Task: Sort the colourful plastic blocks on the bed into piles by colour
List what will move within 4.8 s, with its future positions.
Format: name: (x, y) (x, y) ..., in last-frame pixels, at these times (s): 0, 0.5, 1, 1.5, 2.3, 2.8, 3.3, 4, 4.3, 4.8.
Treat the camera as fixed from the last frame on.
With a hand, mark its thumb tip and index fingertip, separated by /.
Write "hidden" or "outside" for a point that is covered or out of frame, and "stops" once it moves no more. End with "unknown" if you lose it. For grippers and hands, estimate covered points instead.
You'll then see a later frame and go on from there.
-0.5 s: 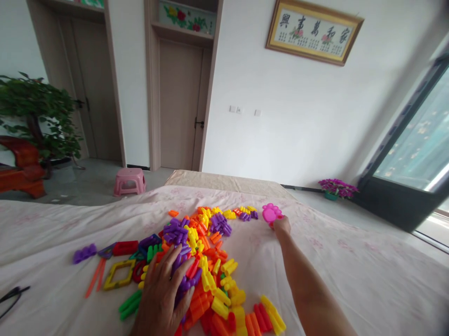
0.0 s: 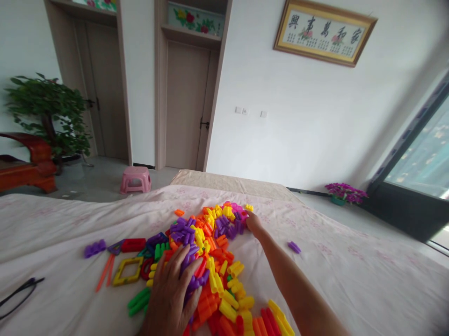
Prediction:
pink paw-shaped toy plate: hidden hidden (228, 210) (260, 207) (199, 214) (242, 211) (272, 232) (299, 276) (266, 271) (230, 250)
pile of colourful plastic blocks: (206, 261) (201, 268) (199, 276) (202, 266) (196, 270) (193, 272) (191, 275) (195, 282) (197, 280) (199, 276)
small purple block: (294, 247) (294, 247) (294, 247) (294, 247) (294, 247) (294, 247) (281, 247) hidden hidden hidden
left hand: (191, 283)/(200, 261) (186, 277)/(192, 254) (186, 282)/(192, 254) (187, 282)/(197, 261) (133, 239)/(137, 233) unknown

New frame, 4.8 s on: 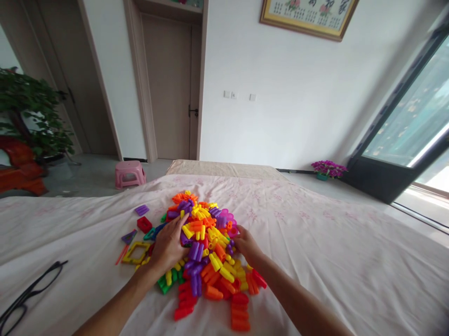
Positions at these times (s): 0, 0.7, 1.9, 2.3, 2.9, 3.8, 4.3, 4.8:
pink paw-shaped toy plate: (227, 222) (222, 201) (237, 241) (218, 208) (213, 205) (206, 201) (227, 201) (233, 208)
pile of colourful plastic blocks: (202, 244) hidden (199, 240) (192, 242) (191, 242) (195, 250) (193, 244) (194, 246)
right hand: (230, 241)/(227, 232) (236, 218)/(232, 200) (230, 262)/(229, 244) (231, 228)/(227, 208) unknown

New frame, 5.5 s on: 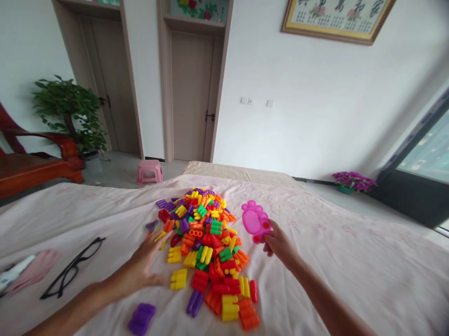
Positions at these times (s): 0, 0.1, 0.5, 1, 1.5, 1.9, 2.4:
pink paw-shaped toy plate: (255, 221) (266, 235) (259, 263) (241, 247) (223, 199) (258, 216) (236, 244)
pile of colourful plastic blocks: (202, 241) (202, 241) (202, 236) (203, 230) (199, 225) (196, 224) (194, 221)
left hand: (168, 277)/(171, 232) (156, 317)/(162, 251) (203, 322)/(206, 264) (218, 264)/(223, 237) (199, 207)/(198, 192) outside/(261, 328) (217, 256)/(224, 247)
right hand: (263, 237)/(262, 220) (276, 252)/(275, 233) (270, 286)/(271, 263) (239, 266)/(237, 252) (232, 219)/(230, 204) (263, 232)/(262, 223) (244, 263)/(240, 255)

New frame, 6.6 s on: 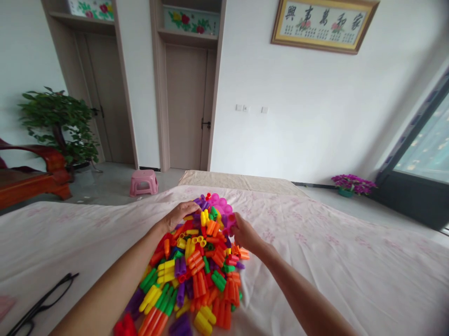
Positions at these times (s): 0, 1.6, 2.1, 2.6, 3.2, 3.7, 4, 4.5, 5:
pink paw-shaped toy plate: (221, 208) (219, 198) (212, 208) (210, 218) (248, 236) (238, 244) (231, 226) (251, 229) (255, 278)
pile of colourful plastic blocks: (194, 263) (194, 258) (195, 265) (188, 284) (191, 276) (193, 267) (197, 262) (191, 264) (191, 259)
left hand: (199, 207)/(201, 214) (181, 204)/(183, 201) unknown
right hand: (234, 231)/(231, 225) (231, 206)/(227, 201) (227, 219)/(220, 215) (231, 232)/(223, 227) (263, 255)/(257, 250) (241, 263)/(235, 256) (231, 244)/(227, 237) (263, 251)/(258, 237) (270, 316)/(259, 297)

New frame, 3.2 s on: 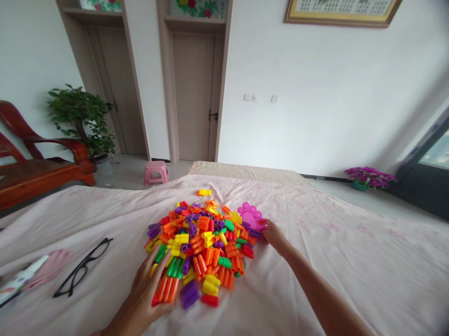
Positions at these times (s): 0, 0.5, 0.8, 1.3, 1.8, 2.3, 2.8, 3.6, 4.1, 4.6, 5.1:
pink paw-shaped toy plate: (250, 218) (241, 224) (235, 208) (253, 212) (254, 250) (237, 235) (234, 198) (233, 220) (227, 205) (233, 197) (237, 217)
pile of colourful plastic blocks: (200, 245) (202, 239) (205, 236) (201, 235) (200, 232) (192, 226) (200, 228) (201, 234) (204, 236) (200, 235) (199, 231)
left hand: (168, 293)/(166, 255) (207, 248)/(216, 227) (212, 219)/(213, 207) (208, 264)/(210, 232) (231, 284)/(240, 260) (222, 233)/(229, 219) (184, 210)/(183, 202) (195, 217)/(191, 207) (204, 212)/(206, 200) (182, 236)/(195, 217) (210, 268)/(221, 254)
right hand: (263, 235)/(258, 231) (243, 238)/(238, 233) (234, 223)/(231, 217) (262, 229)/(259, 219) (264, 277)/(257, 265) (236, 244)/(233, 236) (243, 216)/(239, 205) (234, 237)/(230, 229) (229, 226)/(227, 215) (240, 213)/(238, 203) (242, 230)/(241, 229)

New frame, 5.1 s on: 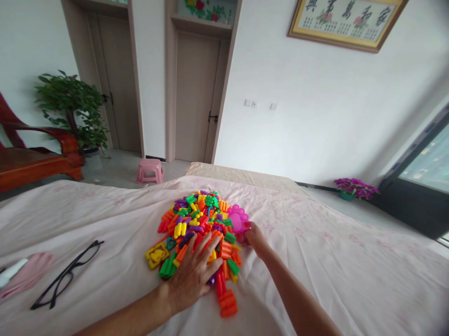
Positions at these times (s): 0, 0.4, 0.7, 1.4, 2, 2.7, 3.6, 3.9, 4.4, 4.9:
pink paw-shaped toy plate: (238, 222) (231, 218) (222, 200) (228, 212) (232, 217) (248, 222) (251, 225) (248, 222) (198, 230) (198, 230)
left hand: (210, 276)/(222, 262) (207, 227)/(217, 224) (198, 212)/(202, 204) unknown
right hand: (243, 236)/(241, 235) (234, 237)/(230, 230) (232, 219)/(229, 208) (240, 224)/(234, 214) (244, 229)/(238, 220) (249, 239)/(248, 234) (257, 235)/(256, 229) (256, 234)/(255, 226) (243, 236)/(240, 229) (233, 239)/(228, 231)

